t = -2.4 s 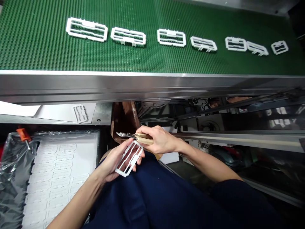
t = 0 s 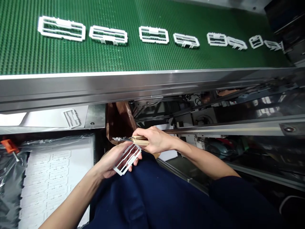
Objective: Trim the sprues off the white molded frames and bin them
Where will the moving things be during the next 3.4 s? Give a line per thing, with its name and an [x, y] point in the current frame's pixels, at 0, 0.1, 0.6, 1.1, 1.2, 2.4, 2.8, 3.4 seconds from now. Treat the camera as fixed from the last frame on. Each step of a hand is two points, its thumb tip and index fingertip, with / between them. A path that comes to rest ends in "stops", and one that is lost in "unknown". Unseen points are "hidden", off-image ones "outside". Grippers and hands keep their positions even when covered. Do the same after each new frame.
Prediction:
cutting pliers with tan handles: [132, 139] [132, 140] [140, 128] [139, 131] [139, 132] hidden hidden [161, 136]
white molded plastic frame: [127, 159] [128, 159] [128, 155] [130, 152] [131, 152] hidden hidden hidden
left hand: [134, 143]/[142, 152] [134, 143]/[142, 152] [135, 138]/[144, 145] [138, 136]/[144, 146] [138, 136]/[145, 146] unknown
right hand: [143, 146]/[134, 140] [143, 147]/[134, 140] [141, 137]/[141, 132] [143, 140]/[140, 133] [143, 142]/[140, 133] unknown

